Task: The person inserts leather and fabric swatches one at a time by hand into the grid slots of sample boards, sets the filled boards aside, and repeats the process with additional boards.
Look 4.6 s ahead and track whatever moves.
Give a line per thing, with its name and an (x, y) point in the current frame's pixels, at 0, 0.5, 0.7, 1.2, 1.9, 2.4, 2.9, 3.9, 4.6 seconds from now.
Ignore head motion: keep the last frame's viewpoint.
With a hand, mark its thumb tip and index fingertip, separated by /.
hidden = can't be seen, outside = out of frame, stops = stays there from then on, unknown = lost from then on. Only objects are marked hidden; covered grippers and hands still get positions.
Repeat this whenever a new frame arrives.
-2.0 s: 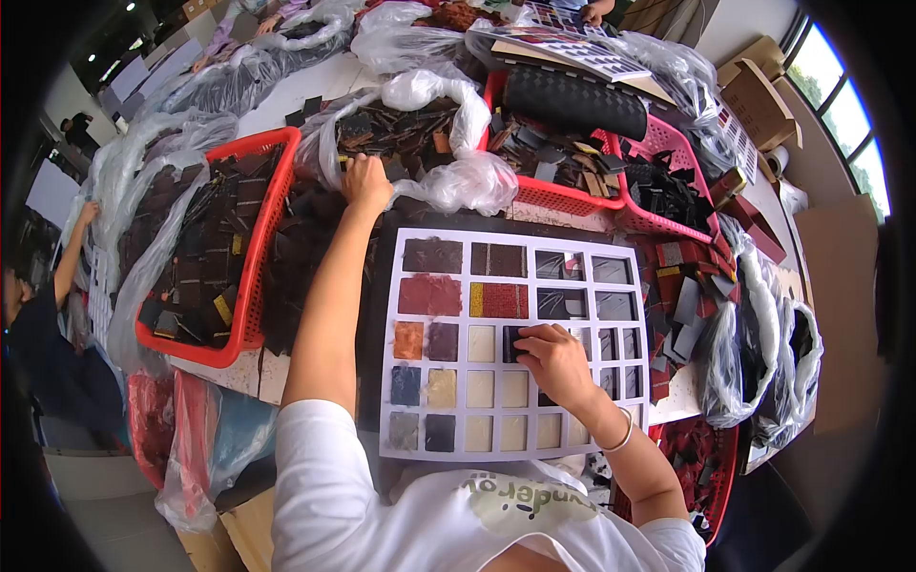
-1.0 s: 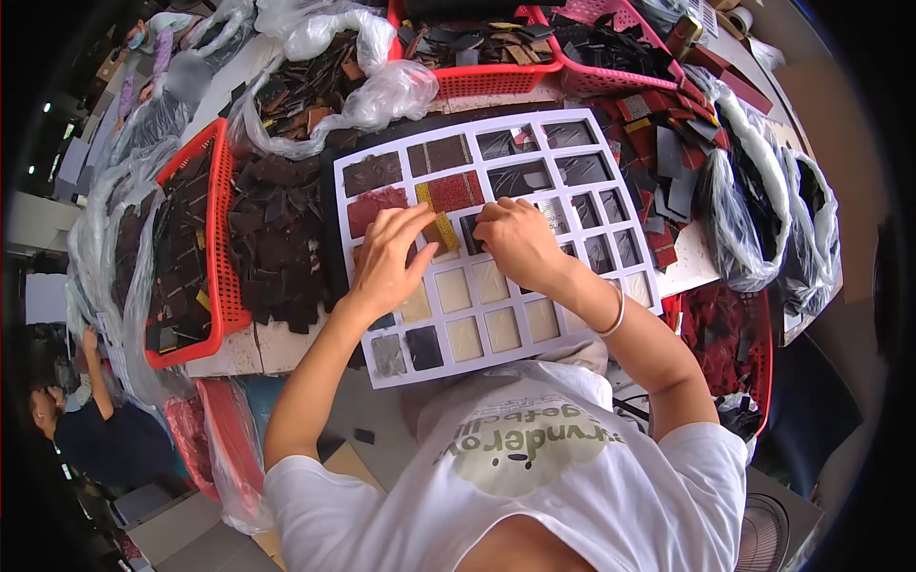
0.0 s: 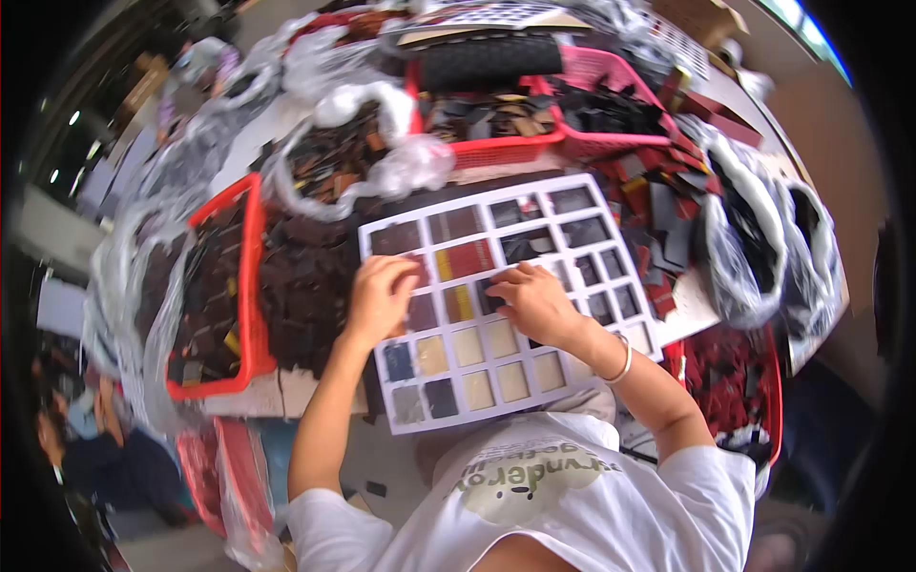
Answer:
dark brown swatch: hidden hidden hidden (458, 363) (465, 346) (478, 391) (475, 384) stops
dark red swatch: hidden hidden hidden hidden (517, 361) (511, 381) (502, 380) stops
left hand: (406, 282)/(405, 269) (297, 262)/(290, 254) (304, 253)/(297, 246) (454, 341)/(458, 339) (462, 367)/(456, 330) (471, 413)/(472, 383) (471, 407)/(471, 383) (451, 337)/(444, 312) (451, 331)/(443, 312)
right hand: (506, 311)/(498, 296) (720, 343)/(721, 337) (717, 345)/(722, 341) (732, 321)/(735, 312) (520, 350)/(513, 342) (529, 395)/(514, 372) (522, 399)/(510, 382) (514, 326)/(509, 309) (504, 328)/(498, 310)

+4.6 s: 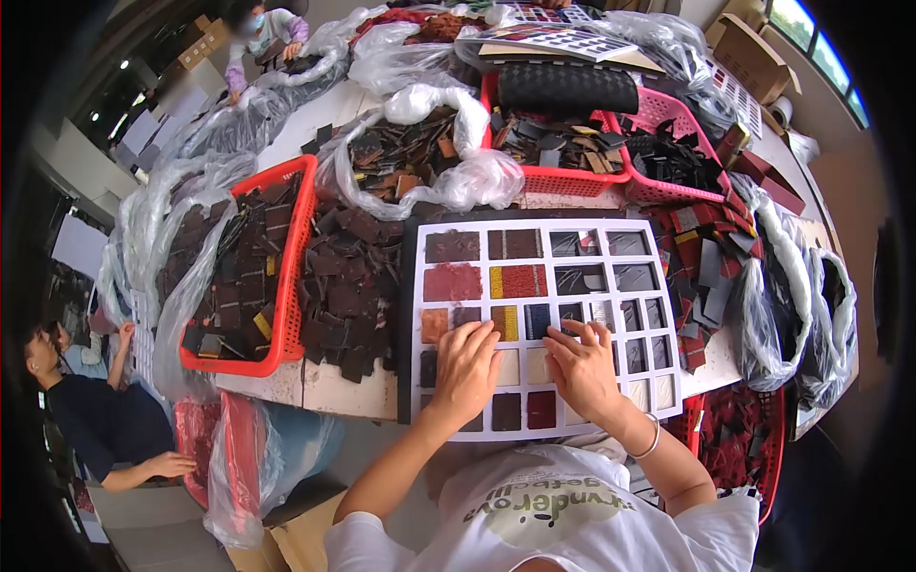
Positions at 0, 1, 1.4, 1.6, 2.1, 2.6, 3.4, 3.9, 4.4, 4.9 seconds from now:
tan woven swatch: hidden hidden hidden hidden (505, 339) (509, 367) stops
black swatch: hidden hidden hidden hidden (639, 255) (542, 365) (540, 360) (546, 367) stops
left hand: (500, 355)/(496, 334) (537, 236)/(527, 235) (557, 144)/(551, 135) (554, 138)/(548, 135) (491, 343)/(485, 335) (496, 384)/(495, 357) (498, 388)/(507, 365) (496, 395)/(491, 374) (501, 372)/(507, 344) (508, 359)/(514, 334)
right hand: (552, 360)/(550, 341) (670, 197)/(666, 189) (688, 177)/(693, 171) (689, 177)/(694, 171) (656, 247)/(652, 231) (544, 366)/(533, 347) (546, 388)/(535, 362) (672, 376)/(684, 354) (677, 392)/(676, 378) (687, 402)/(680, 372)

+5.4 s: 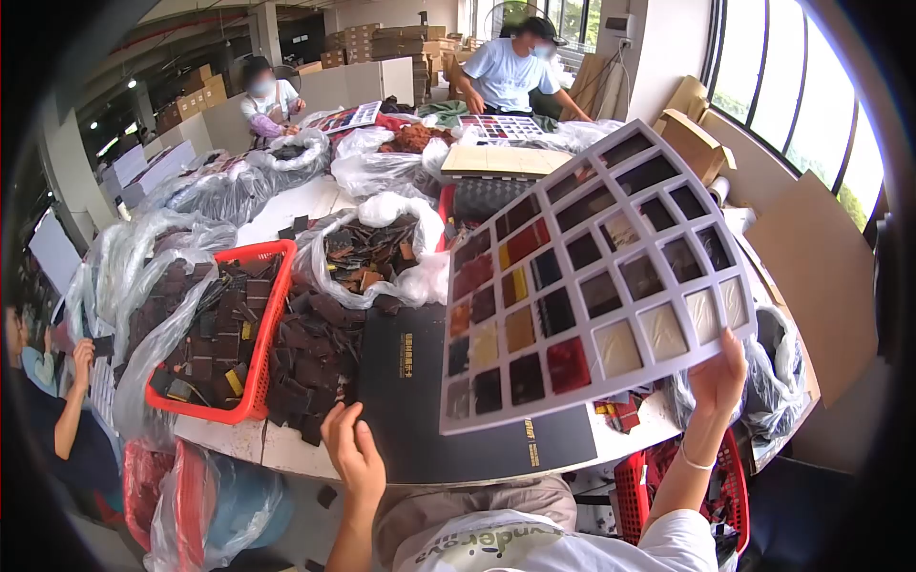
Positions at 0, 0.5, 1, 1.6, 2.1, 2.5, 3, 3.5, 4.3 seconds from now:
white grid sample board: (575, 279) (511, 162) stops
dark brown striped swatch: hidden hidden hidden hidden hidden hidden hidden (414, 365) (452, 397)
red striped swatch: hidden hidden hidden hidden hidden hidden (635, 339) (497, 340) (464, 380)
left hand: (363, 424)/(359, 407) (414, 429)/(391, 412) (406, 427)/(384, 413) (231, 347)/(213, 340) (210, 337)/(203, 334) (205, 339)/(192, 331) (210, 333)/(196, 337) (400, 367)/(391, 356) (449, 398)/(444, 388)
right hand: (726, 333)/(713, 306) (605, 173)/(595, 168) (550, 245)/(539, 240) (549, 409)/(544, 405) (589, 393)/(590, 383) (631, 356)/(641, 338) (632, 362)/(648, 347) (505, 357)/(508, 349) (480, 387)/(481, 376)

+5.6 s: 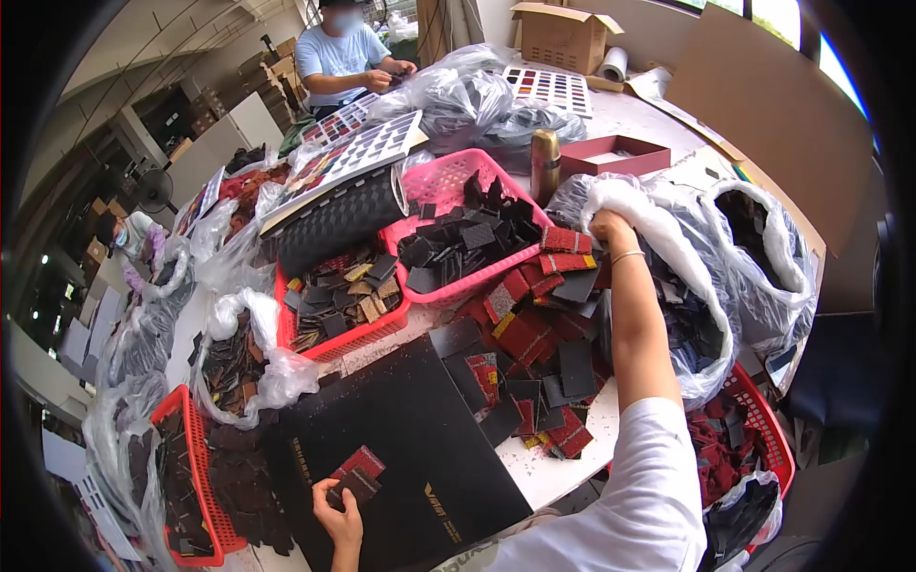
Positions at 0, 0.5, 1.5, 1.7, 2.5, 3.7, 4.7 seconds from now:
white grid sample board: (109, 518) (109, 518) (109, 518) (109, 518) (109, 518) (189, 569) (371, 507)
dark brown striped swatch: (355, 488) (355, 488) (354, 487) (352, 490) (309, 514) outside (310, 442)
red striped swatch: (364, 463) (361, 464) (361, 464) (357, 468) (301, 503) hidden hidden
left hand: (346, 493)/(336, 486) (346, 492)/(337, 486) (345, 491)/(336, 485) (344, 493)/(333, 486) (293, 530)/(287, 519) outside (286, 451)/(289, 442)
right hand: (594, 225)/(598, 209) (594, 233)/(599, 211) (657, 335)/(662, 303) (667, 348)/(668, 306) (328, 500)/(331, 487) (230, 537)/(241, 540) (567, 459)/(559, 451)

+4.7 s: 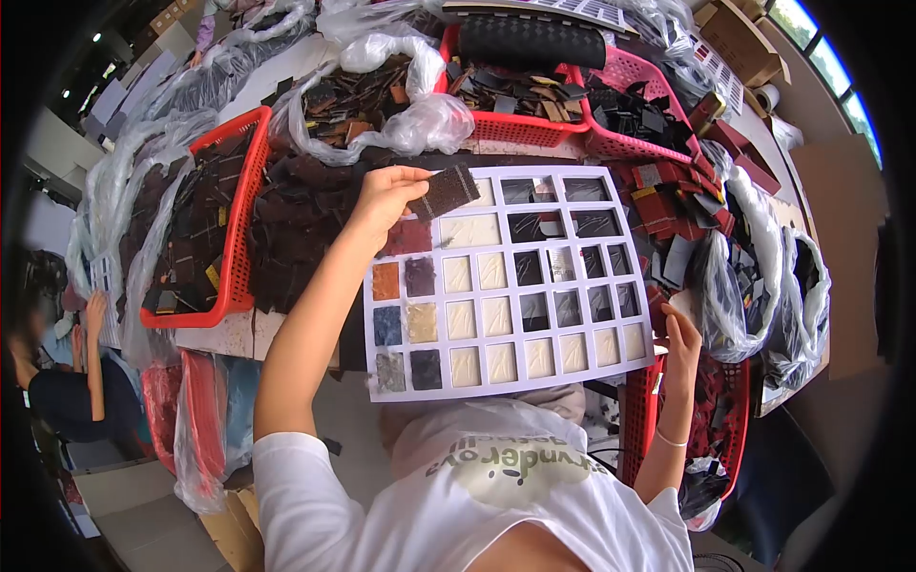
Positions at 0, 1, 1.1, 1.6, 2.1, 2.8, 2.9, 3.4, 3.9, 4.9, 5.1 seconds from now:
dark brown striped swatch: (447, 190) (465, 195) stops
red striped swatch: hidden (645, 308) (646, 311) (645, 318) (664, 310) (634, 269) (601, 257) (467, 225) (456, 228) (464, 228) (464, 228)
orange-brown swatch: hidden hidden hidden hidden hidden hidden hidden hidden hidden (329, 134) (304, 122)
left hand: (425, 185)/(428, 179) (448, 187)/(443, 176) (449, 192)/(443, 176) (458, 200)/(452, 183) (422, 241)/(425, 231) (367, 221)/(364, 220) (312, 238)/(309, 224) (361, 257)/(346, 238) (361, 254)/(354, 239) (317, 129)/(314, 119) (291, 121)/(290, 117)
right hand: (671, 317)/(663, 309) (657, 325)/(661, 309) (655, 328)/(660, 311) (649, 335)/(656, 319) (669, 330)/(679, 314) (645, 291)/(654, 264) (616, 275)/(623, 246) (482, 221)/(486, 206) (476, 236)/(469, 222) (517, 230)/(515, 219) (697, 215)/(698, 205)

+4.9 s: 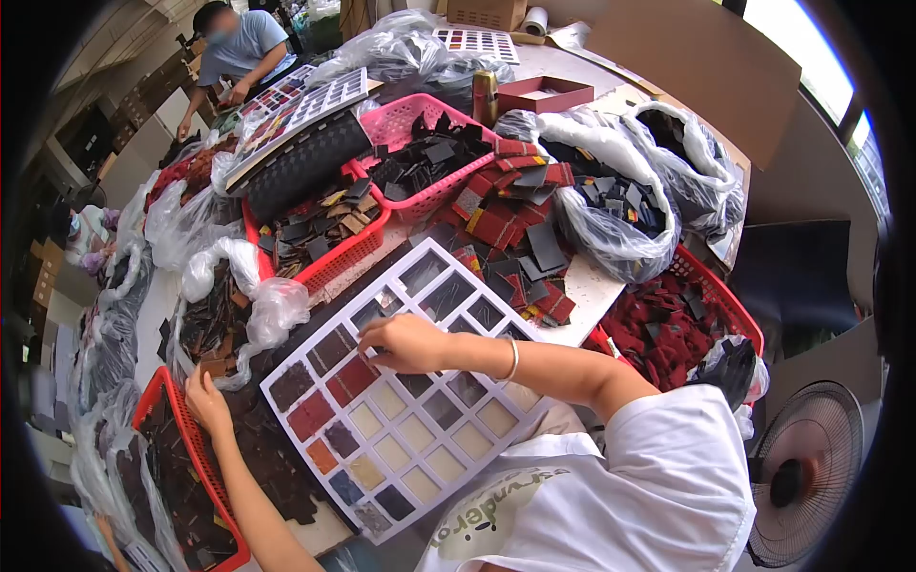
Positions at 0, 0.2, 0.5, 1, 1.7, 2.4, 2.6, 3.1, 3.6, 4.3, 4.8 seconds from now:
orange-brown swatch: (215, 369) (194, 367) (222, 334) (363, 421) stops
navy blue swatch: hidden hidden hidden (479, 267) (385, 401) stops
tan woven swatch: hidden hidden hidden hidden hidden hidden hidden (318, 359) (379, 458) stops
black swatch: hidden hidden hidden hidden hidden hidden hidden (406, 369) (401, 439) stops
left hand: (203, 373)/(196, 365) (184, 374)/(181, 370) (214, 347)/(209, 340) (350, 420)/(349, 408) (364, 440)/(350, 424) (323, 302)/(320, 301) (314, 249)/(312, 246) (318, 375)/(314, 365) (385, 481)/(377, 466) (387, 473)/(379, 466) (342, 467)/(337, 465)
right hand: (380, 358)/(373, 351) (516, 211)/(511, 201) (611, 199)/(611, 190) (490, 273)/(482, 266) (407, 410)/(390, 409) (386, 197)/(395, 182) (380, 192)/(386, 186) (401, 352)/(396, 348) (417, 436)/(398, 425) (425, 443)/(405, 433) (438, 419)/(421, 406)

